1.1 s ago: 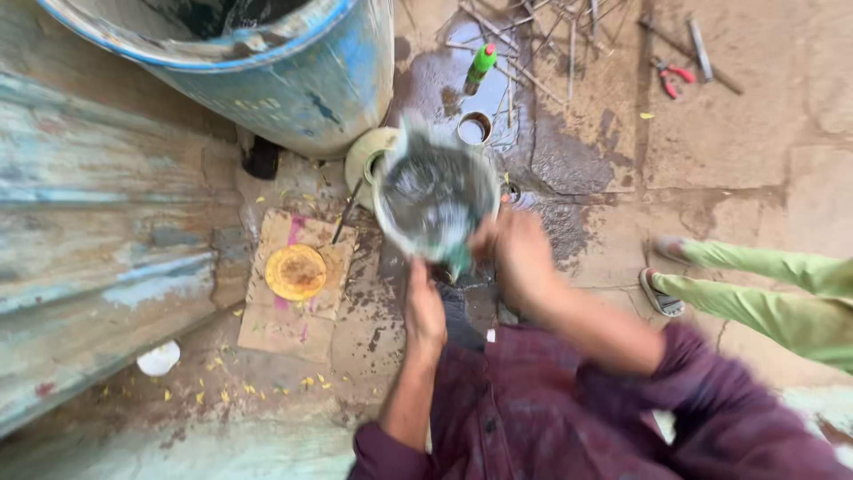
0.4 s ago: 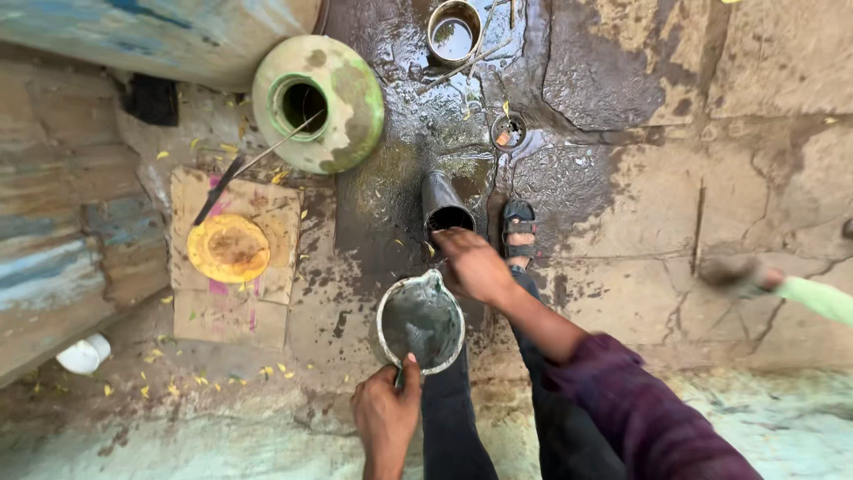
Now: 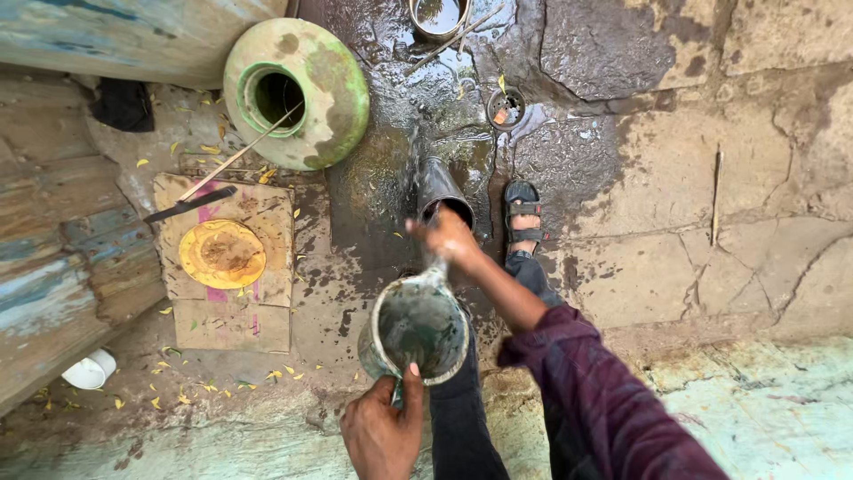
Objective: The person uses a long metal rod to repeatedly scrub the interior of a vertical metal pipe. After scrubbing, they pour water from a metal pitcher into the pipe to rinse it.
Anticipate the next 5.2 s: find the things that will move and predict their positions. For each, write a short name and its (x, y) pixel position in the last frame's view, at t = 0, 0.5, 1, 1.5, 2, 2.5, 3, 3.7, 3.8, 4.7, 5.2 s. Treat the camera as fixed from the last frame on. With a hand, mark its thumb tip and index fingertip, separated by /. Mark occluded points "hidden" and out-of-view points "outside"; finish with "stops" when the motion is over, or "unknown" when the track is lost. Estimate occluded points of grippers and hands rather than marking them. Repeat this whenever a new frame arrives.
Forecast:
worn green pitcher: (417, 332) (405, 349) (388, 334) (377, 288) (365, 270) (365, 270) (365, 270) (370, 303) (373, 301) (447, 291) (454, 310)
wide metal pipe: (441, 197) (446, 202) (442, 199) (492, 210) (557, 219) (501, 218) (413, 273) (459, 207) (459, 207) (454, 173) (465, 175)
left hand: (414, 368)/(403, 397) (433, 391)/(424, 415) (395, 376)/(398, 377) (383, 314)/(385, 319) (430, 221)/(425, 216) (409, 254)/(399, 251) (422, 330)/(418, 326) (378, 309)/(371, 314) (381, 313)/(378, 319) (454, 347)/(439, 355) (467, 381)/(449, 385)
right hand: (413, 228)/(427, 218) (424, 233)/(439, 234) (428, 229)/(443, 226) (525, 248)/(540, 258) (642, 245)/(648, 254) (606, 197)/(608, 205) (447, 181)/(453, 176) (505, 170)/(498, 191) (498, 170)/(492, 189) (495, 232)/(486, 224) (443, 231)/(449, 217)

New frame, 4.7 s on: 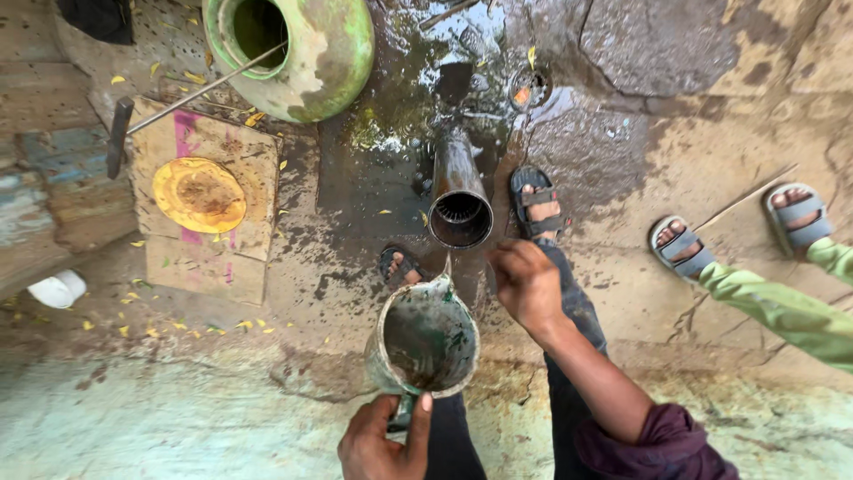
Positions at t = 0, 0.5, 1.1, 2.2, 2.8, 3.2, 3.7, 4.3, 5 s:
worn green pitcher: (424, 340) (429, 363) (430, 365) (407, 360) (415, 393) (403, 372) (425, 374) (460, 377) outside
wide metal pipe: (458, 187) (471, 191) (459, 195) (460, 190) (461, 196) (457, 192) (457, 192) (457, 192) (459, 206)
left hand: (422, 402)/(405, 404) (430, 439)/(411, 439) (434, 444)/(406, 451) (417, 430)/(400, 427) (459, 477)/(428, 459) (399, 445)/(384, 441) unknown
right hand: (494, 266)/(485, 255) (434, 250)/(445, 232) (448, 238)/(450, 237) (452, 224)/(455, 226) (443, 274)/(451, 223) (485, 283)/(470, 253) (429, 241)/(432, 207) (494, 457)/(491, 430) outside/(518, 469)

